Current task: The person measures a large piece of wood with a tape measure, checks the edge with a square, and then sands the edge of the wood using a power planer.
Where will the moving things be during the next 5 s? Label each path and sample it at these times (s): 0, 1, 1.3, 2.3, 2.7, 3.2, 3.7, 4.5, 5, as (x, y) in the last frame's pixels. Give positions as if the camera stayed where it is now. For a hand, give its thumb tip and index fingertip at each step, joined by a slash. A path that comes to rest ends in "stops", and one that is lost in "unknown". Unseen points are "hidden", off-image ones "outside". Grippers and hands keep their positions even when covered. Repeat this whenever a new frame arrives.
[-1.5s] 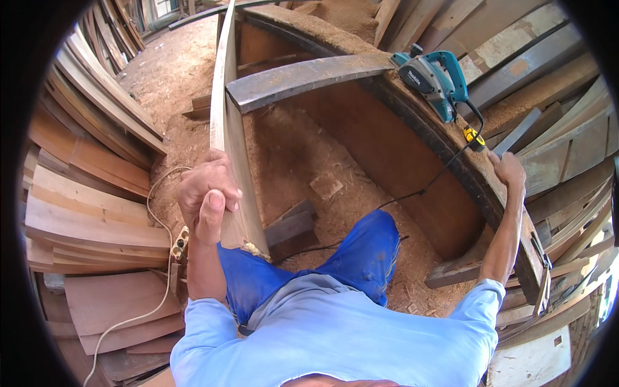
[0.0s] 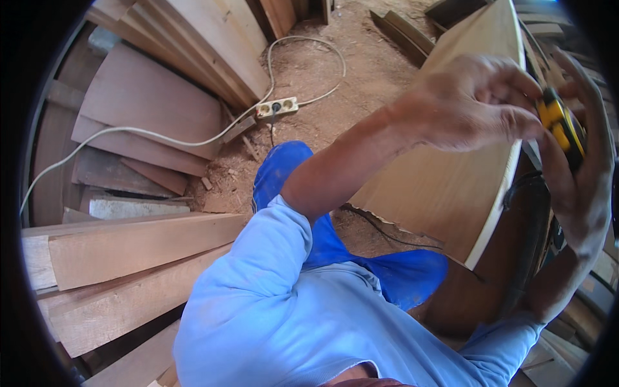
yellow tape measure: (561, 128) (553, 186) (519, 184) (576, 176) (598, 166) (580, 164) (596, 167) (585, 155) (567, 155)
left hand: (539, 126)/(537, 101) (366, 150)/(366, 156) (371, 157)/(373, 160) (368, 158)/(366, 164) (367, 160)/(366, 163) (369, 163)/(369, 165) (370, 162)/(370, 166) (368, 159)/(368, 164) (373, 132)/(375, 136)
right hand: (549, 133)/(559, 69) (515, 126)/(502, 94) (481, 130)/(478, 117) (552, 116)/(540, 92) (580, 118)/(561, 89) (559, 122)/(539, 94) (580, 124)/(566, 94) (571, 124)/(553, 90) (546, 117)/(548, 105)

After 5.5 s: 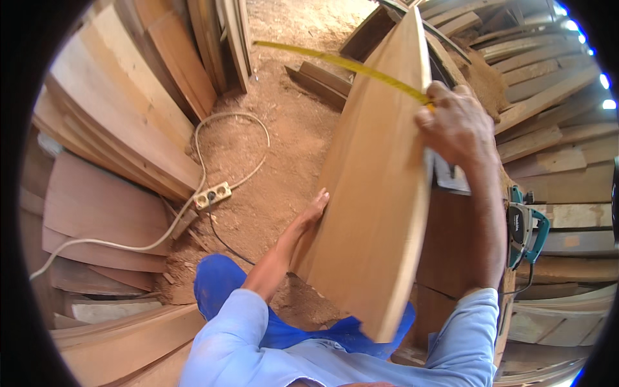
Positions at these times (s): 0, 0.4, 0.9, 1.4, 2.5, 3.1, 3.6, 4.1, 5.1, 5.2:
large wooden board: (372, 179) (463, 101) (408, 82) (389, 84) (387, 107) (387, 98) (388, 92) hidden hidden hidden
yellow tape measure: (432, 106) (445, 139) (522, 150) (430, 47) (436, 38) (458, 23) (450, 25) (432, 21) (434, 8) (434, 8)
left hand: (326, 192)/(324, 188) (384, 190)/(369, 172) (356, 196)/(343, 179) (427, 186)/(394, 152) (436, 198)/(408, 156) unknown
right hand: (429, 111)/(436, 95) (447, 140)/(445, 135) (528, 154)/(520, 154) (436, 43)/(440, 52) (436, 33)/(440, 41) (460, 19)/(456, 24) (449, 22)/(451, 28) (431, 16)/(436, 22) (438, 5)/(437, 6) (438, 4)/(437, 6)

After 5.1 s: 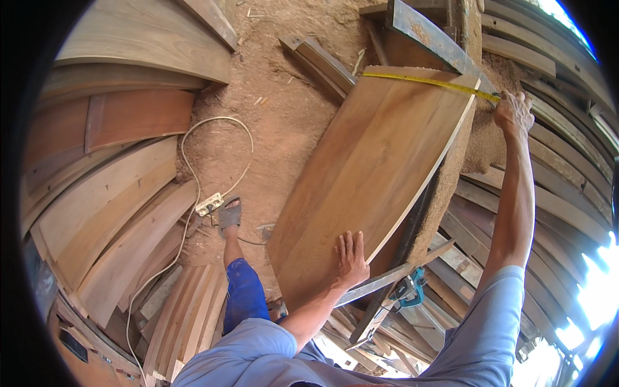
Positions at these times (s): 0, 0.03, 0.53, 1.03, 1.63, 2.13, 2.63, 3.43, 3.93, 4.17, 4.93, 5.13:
large wooden board: hidden hidden (365, 173) (367, 178) (358, 186) (348, 204) (342, 226) (329, 230) (332, 238) (334, 239) (329, 230) (330, 229)
yellow tape measure: (497, 100) (497, 99) (502, 101) (483, 132) (395, 215) (378, 249) (391, 287) (342, 263) (370, 289) (378, 296) (329, 269) (330, 272)
right hand: (505, 105)/(504, 97) (505, 105)/(505, 96) (507, 104)/(507, 98) (485, 132)/(486, 126) (396, 217)/(404, 212) (380, 253)/(388, 248) (392, 294)/(399, 285) (346, 266)/(351, 260) (369, 295)/(375, 285) (377, 301)/(383, 291) (326, 271)/(335, 264) (330, 277)/(337, 269)

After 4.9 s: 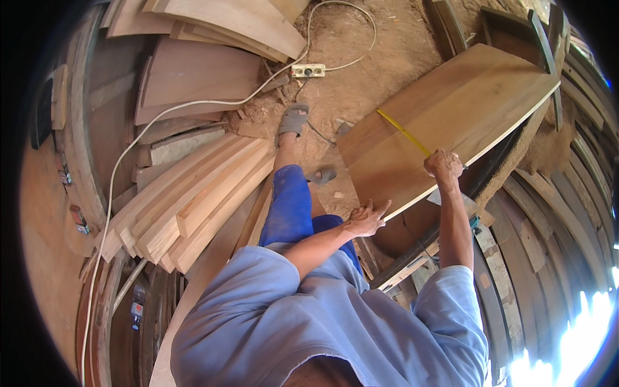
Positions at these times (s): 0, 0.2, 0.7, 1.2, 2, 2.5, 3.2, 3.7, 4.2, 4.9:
large wooden board: (440, 126) (441, 125) (442, 131) (442, 131) (440, 130) (449, 127) (452, 122) (467, 120) (459, 121) (442, 129)
yellow tape measure: (432, 159) (432, 162) (456, 195) (456, 193) (436, 207) (427, 207) (434, 262) (421, 260) (412, 259) (417, 270)
left hand: (382, 224)/(388, 200) (383, 224)/(389, 201) (380, 224)/(387, 201) (380, 224)/(387, 201) (376, 229)/(379, 202) (374, 226)/(376, 200) (359, 198)/(356, 180) (361, 193)/(356, 177) (358, 187)/(358, 170) (362, 183)/(362, 170)
right hand: (433, 158)/(437, 157) (434, 165)/(438, 164) (454, 199)/(461, 192) (456, 199)/(462, 192) (436, 211)/(442, 206) (423, 213)/(429, 206) (433, 258)/(442, 259) (408, 251)/(410, 256) (412, 255)/(417, 262) (371, 184)/(370, 184)

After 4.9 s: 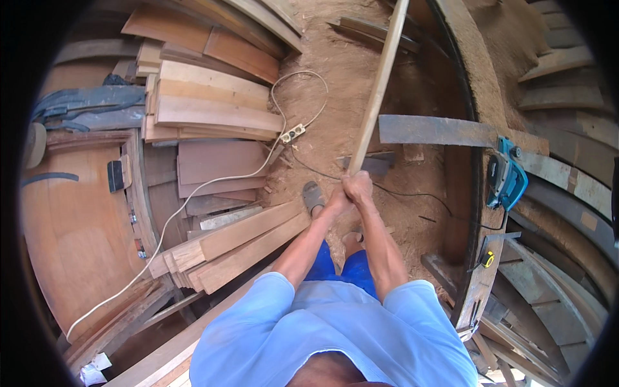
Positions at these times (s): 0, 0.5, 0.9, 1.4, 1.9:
large wooden board: (379, 92) (384, 82) (386, 75) (383, 76) (373, 114)
left hand: (358, 188)/(356, 178) (370, 203)/(357, 178) (358, 192)/(348, 173) (349, 183)/(347, 169) (355, 196)/(357, 169)
right hand: (345, 175)/(354, 180) (350, 180)/(363, 183) (379, 183)/(397, 175) (452, 177)/(466, 167) (441, 123)/(445, 111)

